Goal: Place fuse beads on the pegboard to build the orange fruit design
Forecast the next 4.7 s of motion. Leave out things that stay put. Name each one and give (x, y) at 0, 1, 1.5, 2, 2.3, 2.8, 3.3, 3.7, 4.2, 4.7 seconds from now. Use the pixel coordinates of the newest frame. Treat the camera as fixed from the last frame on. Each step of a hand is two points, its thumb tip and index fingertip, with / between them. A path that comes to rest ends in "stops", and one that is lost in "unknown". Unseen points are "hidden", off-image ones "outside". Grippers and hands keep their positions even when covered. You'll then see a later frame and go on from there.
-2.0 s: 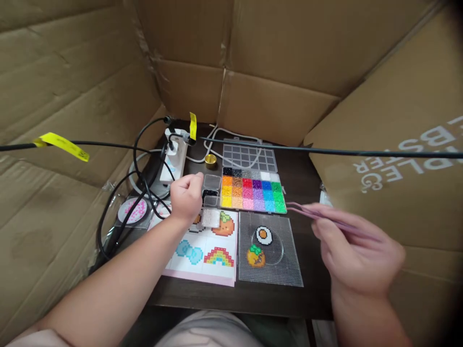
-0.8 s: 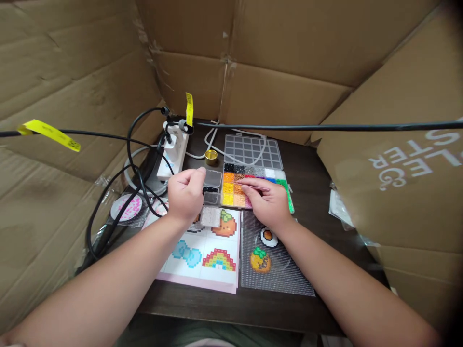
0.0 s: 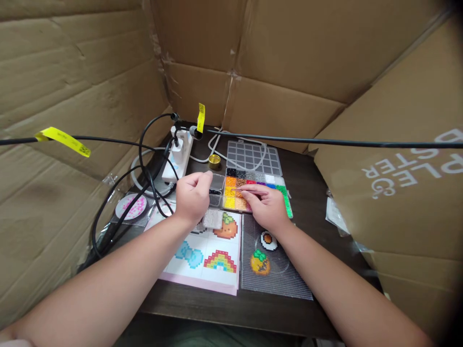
pink tweezers: (252, 191) (258, 189) (285, 232) (326, 295) (309, 298) (295, 302) (293, 303) (293, 302) (300, 304) (301, 298)
orange fuse bead: hidden (237, 187) (256, 219) (282, 263) (274, 268) (261, 275) (260, 275) (260, 274) (262, 274) hidden

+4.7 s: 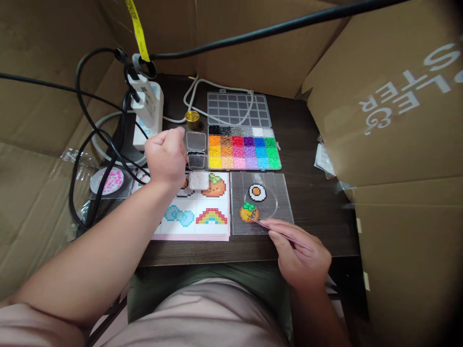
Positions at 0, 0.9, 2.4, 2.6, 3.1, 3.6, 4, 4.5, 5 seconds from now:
pink tweezers: (284, 234) (288, 237) (238, 144) (237, 143) (239, 143) (323, 170) (290, 227) (285, 227) (285, 227)
orange fuse bead: hidden hidden hidden hidden (222, 144) (264, 170) (259, 217) stops
right hand: (271, 230)/(264, 229) (274, 232)/(269, 228) (225, 142)/(222, 146) (226, 142)/(222, 146) (226, 141)/(225, 144) (302, 167)/(300, 161) (277, 225)/(270, 221) (273, 225)/(267, 222) (273, 225)/(267, 220)

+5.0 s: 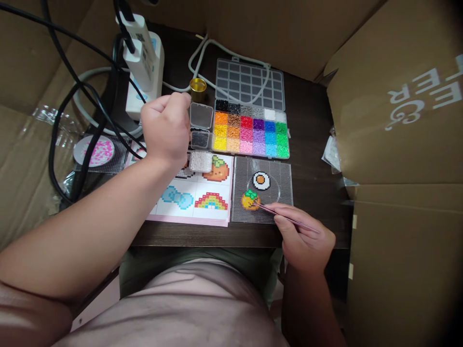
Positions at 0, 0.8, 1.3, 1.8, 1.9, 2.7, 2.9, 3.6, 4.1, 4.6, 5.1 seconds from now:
left hand: (184, 103)/(172, 122) (185, 102)/(171, 123) (186, 102)/(172, 123) (186, 104)/(171, 122) (186, 103)/(171, 122) (188, 103)/(170, 122) (186, 101)/(171, 123) (188, 103)/(171, 123) (187, 99)/(175, 125) (246, 168)/(204, 182) (248, 179)/(210, 183)

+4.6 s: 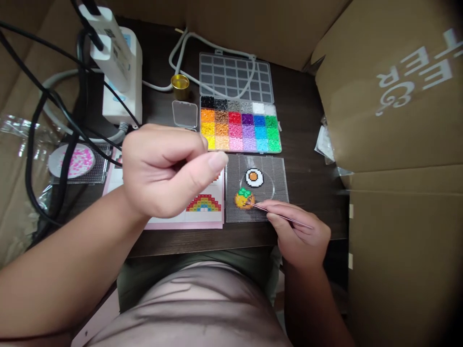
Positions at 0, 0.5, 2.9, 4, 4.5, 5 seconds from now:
pink tweezers: (283, 215) (284, 216) (284, 202) (332, 155) (233, 116) (230, 116)
left hand: (230, 168)/(187, 187) (235, 179)/(195, 187) (162, 95)/(135, 123) unknown
right hand: (267, 212)/(262, 206) (267, 213)/(263, 208) (270, 202)/(263, 201) (296, 157)/(293, 151) (221, 117)/(215, 120) (220, 116)/(215, 120)

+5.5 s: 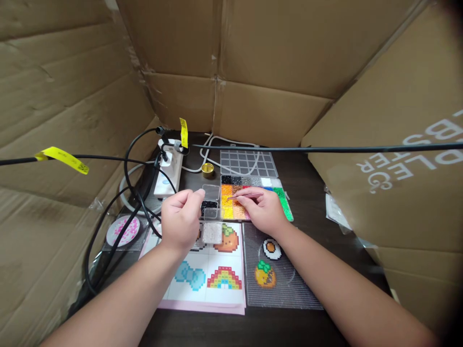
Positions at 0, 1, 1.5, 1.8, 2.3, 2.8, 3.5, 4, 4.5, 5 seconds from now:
pink tweezers: (245, 196) (246, 197) (247, 196) (247, 196) (268, 192) (334, 289) (310, 300) (312, 297) stops
orange fuse bead: hidden hidden hidden (231, 197) (242, 190) (280, 268) (277, 282) (276, 278) (276, 277) hidden
right hand: (238, 196)/(234, 197) (239, 197)/(235, 197) (238, 196)/(234, 198) (238, 197)/(235, 198) (257, 188)/(253, 188) (312, 288)/(310, 288) (296, 295)/(291, 291) (298, 292)/(291, 286) (297, 292)/(289, 285) (303, 293)/(298, 290)

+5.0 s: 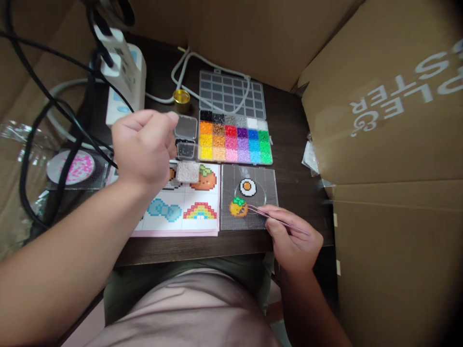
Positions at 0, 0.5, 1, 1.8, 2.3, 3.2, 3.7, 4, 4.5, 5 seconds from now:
pink tweezers: (278, 219) (264, 121) (230, 134) (228, 136) (226, 137) (226, 138) (237, 128) (320, 140) (276, 218) (275, 214)
orange fuse bead: hidden hidden hidden hidden hidden hidden (213, 128) (257, 139) (249, 211) (248, 208)
left hand: (177, 123)/(154, 146) (164, 112)/(147, 146) (170, 117)/(153, 149) (175, 120)/(157, 149) stops
right hand: (269, 218)/(265, 216) (247, 126)/(241, 123) (221, 134)/(217, 136) (219, 135)/(215, 136) (218, 135)/(214, 137) (216, 137)/(213, 138) (229, 124)/(225, 126) (295, 141)/(295, 136) (267, 216)/(264, 218) (266, 212)/(262, 213)

